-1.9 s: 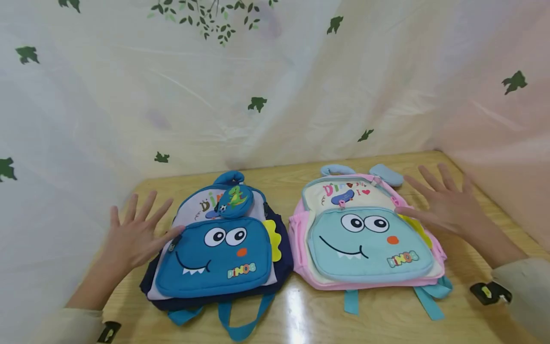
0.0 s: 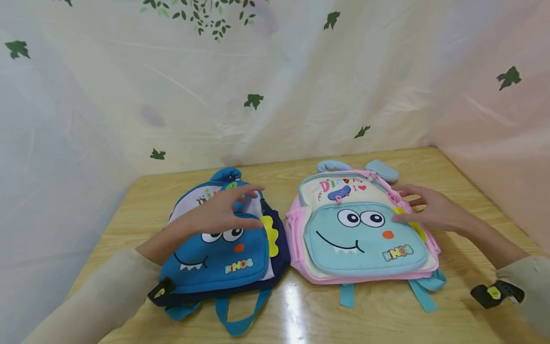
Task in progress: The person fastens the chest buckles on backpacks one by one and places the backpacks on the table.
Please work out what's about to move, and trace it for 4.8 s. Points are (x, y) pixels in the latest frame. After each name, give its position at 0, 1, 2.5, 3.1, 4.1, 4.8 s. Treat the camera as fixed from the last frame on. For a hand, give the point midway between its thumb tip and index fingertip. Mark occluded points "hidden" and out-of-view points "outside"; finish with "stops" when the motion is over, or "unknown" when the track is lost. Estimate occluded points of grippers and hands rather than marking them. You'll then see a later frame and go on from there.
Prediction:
pink and mint dinosaur backpack: (361, 227) (361, 227) (364, 229) (364, 229) (373, 225) (370, 218)
left hand: (265, 205) (294, 216) (306, 224) (309, 206) (309, 210) (309, 200)
right hand: (392, 204) (395, 215) (397, 216) (397, 216) (408, 210) (406, 208)

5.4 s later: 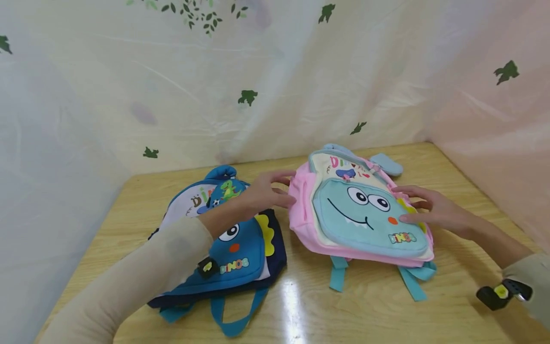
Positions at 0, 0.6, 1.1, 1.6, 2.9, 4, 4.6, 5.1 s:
pink and mint dinosaur backpack: (359, 209) (352, 205) (345, 204) (339, 202) (326, 225) (325, 210) (312, 200) (309, 196)
left hand: (298, 187) (296, 176) (292, 167) (286, 162) (270, 181) (257, 170) (260, 158) (258, 149)
right hand: (397, 204) (390, 205) (380, 204) (376, 199) (358, 194) (363, 202) (354, 204) (350, 185)

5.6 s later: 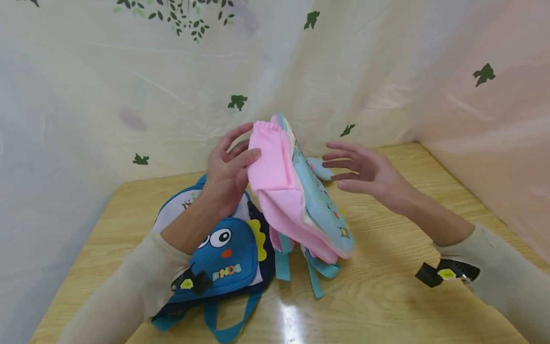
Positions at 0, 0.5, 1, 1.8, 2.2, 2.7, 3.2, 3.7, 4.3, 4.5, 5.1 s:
pink and mint dinosaur backpack: (297, 191) (304, 192) (335, 189) (359, 186) (364, 186) (370, 187) (362, 194) (356, 204) (356, 207) (357, 207) (353, 209)
left hand: (256, 135) (272, 129) (302, 137) (293, 154) (280, 163) (274, 169) (270, 174) (274, 180) (303, 199) (313, 203) (329, 216)
right hand: (332, 165) (327, 148) (348, 132) (381, 120) (390, 122) (404, 123) (405, 143) (399, 174) (392, 178) (389, 176) (363, 202)

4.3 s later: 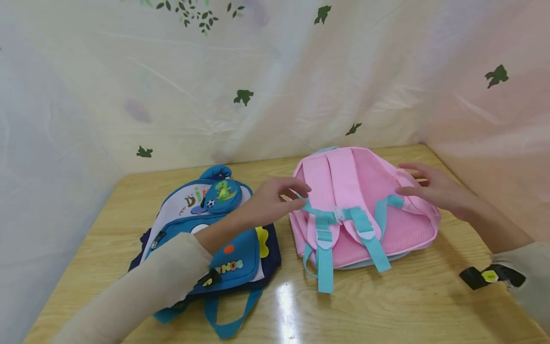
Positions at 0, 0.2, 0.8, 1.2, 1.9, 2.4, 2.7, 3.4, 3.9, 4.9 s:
left hand: (308, 197) (318, 202) (334, 216) (338, 217) (332, 215) (331, 215) (332, 215) (332, 213) (333, 211) (337, 204)
right hand: (399, 178) (395, 177) (369, 202) (362, 214) (349, 223) (353, 219) (354, 219) (349, 216) (350, 211) (356, 204)

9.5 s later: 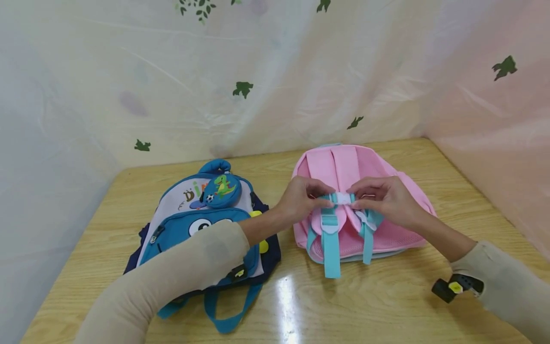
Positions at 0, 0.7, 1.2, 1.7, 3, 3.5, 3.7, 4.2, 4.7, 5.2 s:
left hand: (335, 197) (334, 205) (320, 203) (275, 188) (200, 194) (182, 199) (177, 200) (166, 205) (162, 216) (163, 219)
right hand: (352, 199) (352, 204) (358, 208) (348, 195) (285, 198) (268, 208) (264, 209) (262, 208) (260, 209) (255, 214)

